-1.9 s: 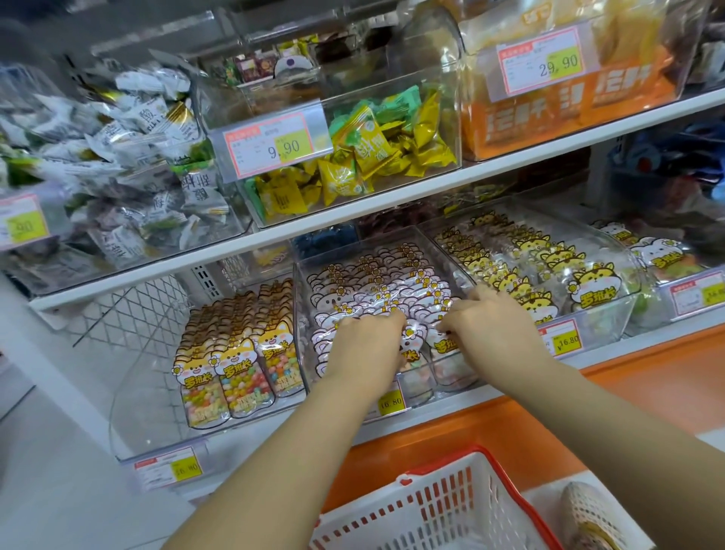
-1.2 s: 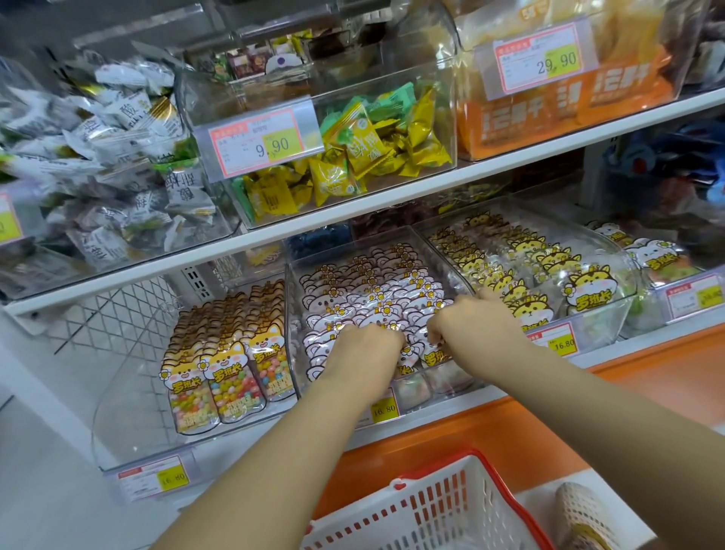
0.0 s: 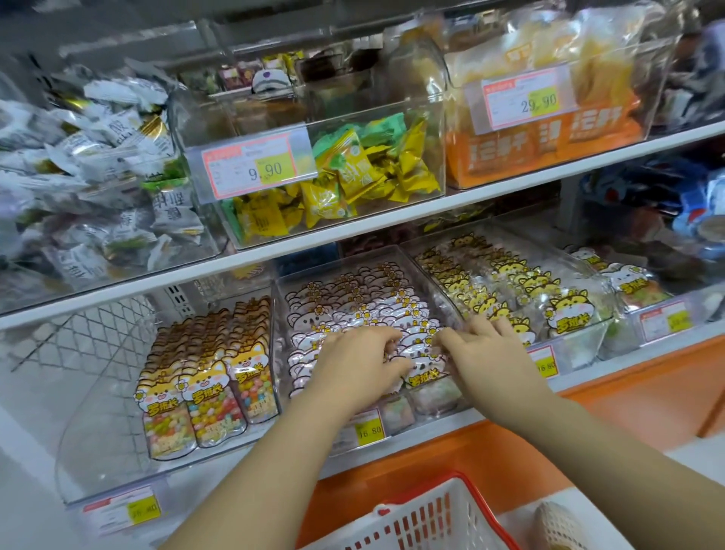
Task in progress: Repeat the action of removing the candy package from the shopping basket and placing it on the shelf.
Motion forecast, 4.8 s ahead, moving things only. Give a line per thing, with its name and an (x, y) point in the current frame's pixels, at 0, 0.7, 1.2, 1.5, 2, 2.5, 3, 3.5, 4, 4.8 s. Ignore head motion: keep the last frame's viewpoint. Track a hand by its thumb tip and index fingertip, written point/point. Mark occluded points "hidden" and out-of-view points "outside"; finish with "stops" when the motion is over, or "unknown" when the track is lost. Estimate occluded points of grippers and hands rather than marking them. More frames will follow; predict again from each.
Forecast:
white koala candy package: (429, 383) (431, 380) (434, 380) (433, 381) (427, 383) (434, 383) (439, 382) (436, 378) (428, 387) (441, 362)
left hand: (414, 360)/(404, 340) (405, 387)/(411, 387) (424, 364)/(422, 346) (427, 370)/(427, 348) (418, 356)/(427, 340) (427, 364)/(418, 356) (432, 361)/(421, 352) (431, 358)/(425, 325) (374, 379)/(365, 370) (326, 396)/(319, 373)
right hand: (464, 379)/(447, 356) (433, 352)/(430, 332) (439, 340)/(446, 344) (441, 339)/(437, 333) (458, 371)/(452, 364) (460, 356)/(452, 358) (469, 347)/(451, 348) (445, 346)/(436, 334) (427, 368)/(412, 363) (364, 420)/(359, 411)

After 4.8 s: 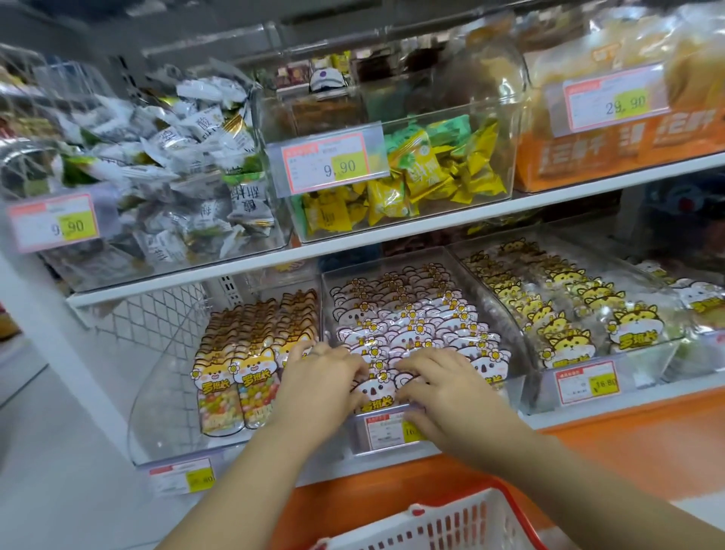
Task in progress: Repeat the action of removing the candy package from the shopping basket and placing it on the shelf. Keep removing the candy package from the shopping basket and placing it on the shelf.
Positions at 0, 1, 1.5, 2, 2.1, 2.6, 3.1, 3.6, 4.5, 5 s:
white koala candy package: hidden hidden outside outside outside outside outside (370, 421) (376, 385) (379, 386)
left hand: (371, 392)/(365, 368) (361, 422)/(361, 399) outside outside outside outside (343, 502)/(344, 514) (355, 391)/(344, 370) (365, 387)/(347, 360) (375, 389)/(358, 372)
right hand: (409, 419)/(403, 409) (411, 429)/(405, 420) outside outside outside outside outside (415, 407)/(405, 380) (377, 393)/(367, 350) (382, 387)/(373, 364)

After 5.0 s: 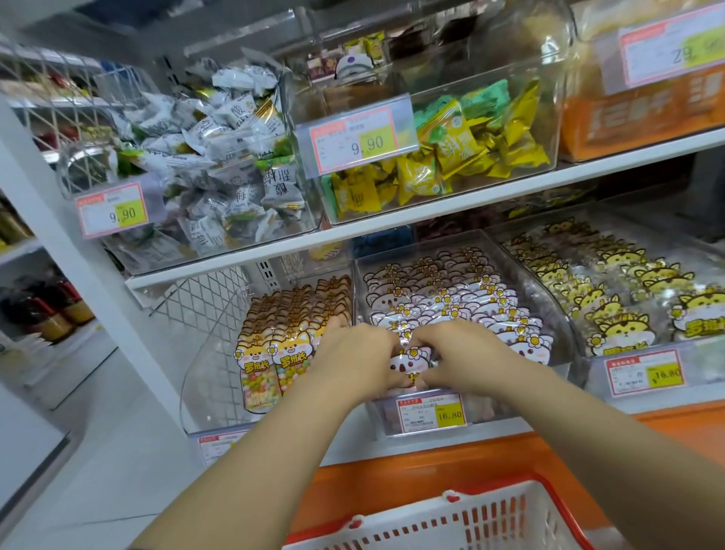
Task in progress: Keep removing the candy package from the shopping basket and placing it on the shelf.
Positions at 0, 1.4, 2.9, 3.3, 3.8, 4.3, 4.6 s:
white koala candy package: (410, 367) (418, 378) (401, 383) (407, 383) stops
left hand: (408, 372)/(391, 356) (401, 381)/(405, 362) (382, 369)/(397, 363) (401, 368)/(403, 356) (400, 373)/(401, 357) (409, 395)/(411, 364) (434, 446)/(422, 383)
right hand: (415, 371)/(406, 348) (462, 361)/(455, 346) (422, 381)/(444, 396) (404, 397)/(420, 373) (416, 405)/(400, 327) (438, 404)/(430, 349) (474, 454)/(465, 379)

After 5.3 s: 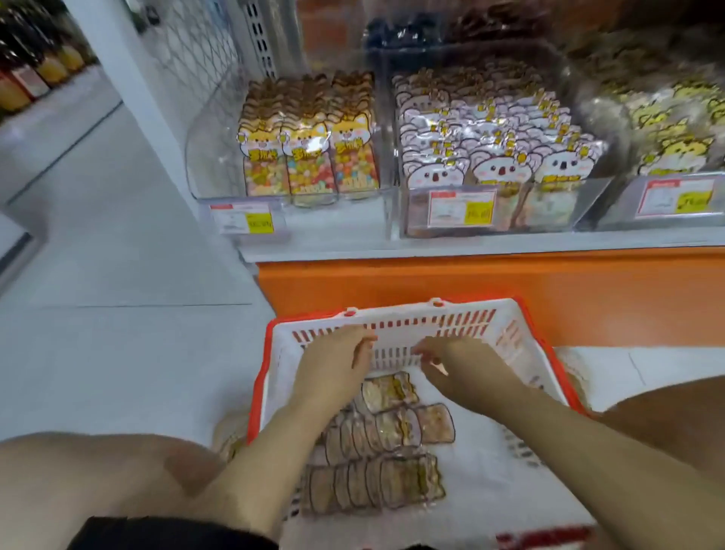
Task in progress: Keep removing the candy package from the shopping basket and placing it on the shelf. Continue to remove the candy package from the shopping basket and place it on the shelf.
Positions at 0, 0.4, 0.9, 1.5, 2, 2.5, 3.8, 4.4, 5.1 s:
orange fox candy package: (431, 425) (421, 420) (420, 455) (442, 409) (442, 389) (435, 344) (271, 113) (245, 167) (247, 168)
pair of orange fox candy packages: (389, 392) (389, 392) (389, 392) (396, 398) (382, 392) (384, 326) (260, 70) (241, 148) (246, 144)
left hand: (366, 345)/(377, 336) (354, 426)/(359, 422) (371, 430)/(364, 426) (386, 409)/(374, 378) (365, 408)/(361, 406) (386, 354)/(378, 331) (290, 166)/(258, 98) (244, 194)/(255, 177) (254, 201)/(264, 186)
right hand: (421, 365)/(412, 350) (428, 426)/(434, 429) (427, 451)/(430, 424) (452, 428)/(450, 428) (455, 406)/(453, 407) (433, 354)/(448, 366) (293, 146)/(293, 102) (269, 194)/(279, 173) (269, 193)/(290, 151)

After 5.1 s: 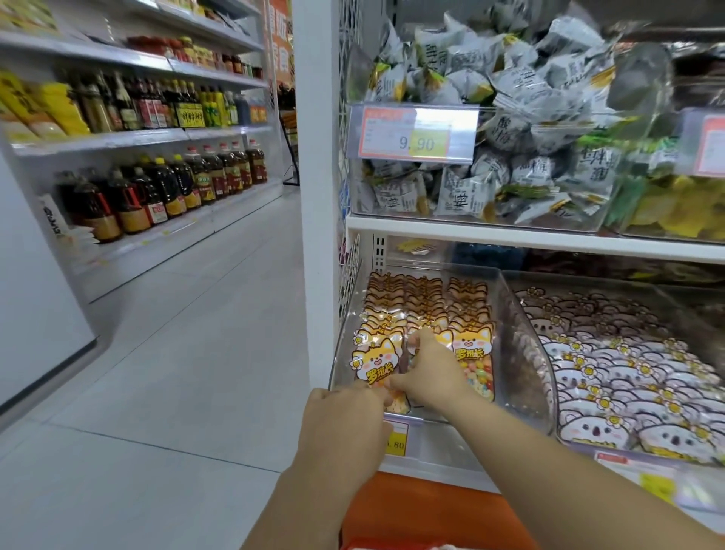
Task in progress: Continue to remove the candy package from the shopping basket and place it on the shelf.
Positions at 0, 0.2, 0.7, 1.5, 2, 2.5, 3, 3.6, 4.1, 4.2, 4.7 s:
orange fox candy package: (379, 369) (377, 370) (373, 369) (381, 355) (379, 361) (384, 359) (382, 354) stops
pair of orange fox candy packages: (382, 345) (379, 343) (379, 339) (462, 365) (467, 380) (464, 362) (466, 356) (468, 359) (471, 358) (470, 359) (464, 361)
left hand: (387, 410)/(393, 389) (387, 410)/(391, 391) (383, 412)/(391, 389) (408, 380)/(400, 358) (402, 397)/(390, 412) (410, 396)/(394, 410) (419, 394)/(413, 412) (431, 402)/(431, 380) (433, 405)/(434, 384) (432, 406)/(433, 385) (417, 402)/(419, 399)
right hand: (383, 386)/(407, 345) (375, 389)/(395, 325) (379, 387)/(384, 343) (449, 366)/(456, 366) (482, 349)/(462, 317) (460, 409)/(438, 407) (440, 390)/(453, 388) (467, 400)/(461, 401) (467, 395)/(454, 386) (466, 396)/(456, 385) (458, 410)/(422, 399)

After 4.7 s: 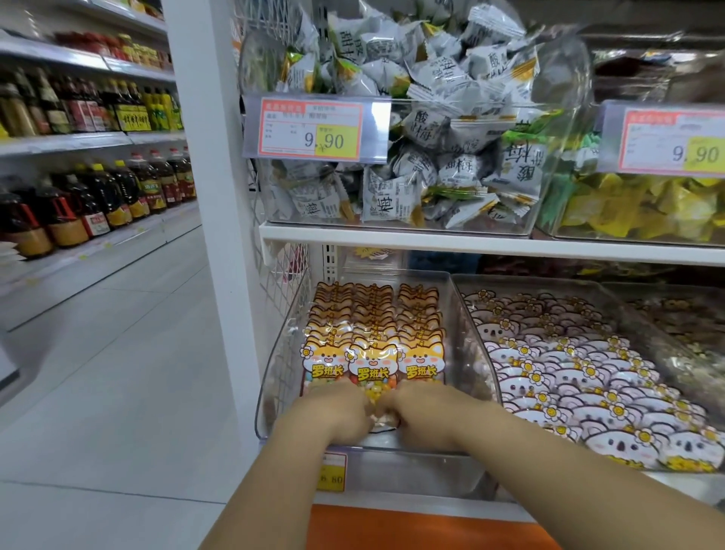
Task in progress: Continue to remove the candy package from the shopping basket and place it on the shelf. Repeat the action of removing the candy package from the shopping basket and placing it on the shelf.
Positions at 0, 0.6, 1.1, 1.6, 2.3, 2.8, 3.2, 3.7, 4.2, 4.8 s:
left hand: (367, 422)/(371, 417) (344, 414)/(343, 405) (364, 423)/(366, 399) (377, 452)/(381, 424) outside outside outside outside outside outside
right hand: (410, 427)/(373, 418) (405, 420)/(382, 410) (406, 432)/(372, 415) (441, 488)/(418, 461) outside outside outside outside outside outside

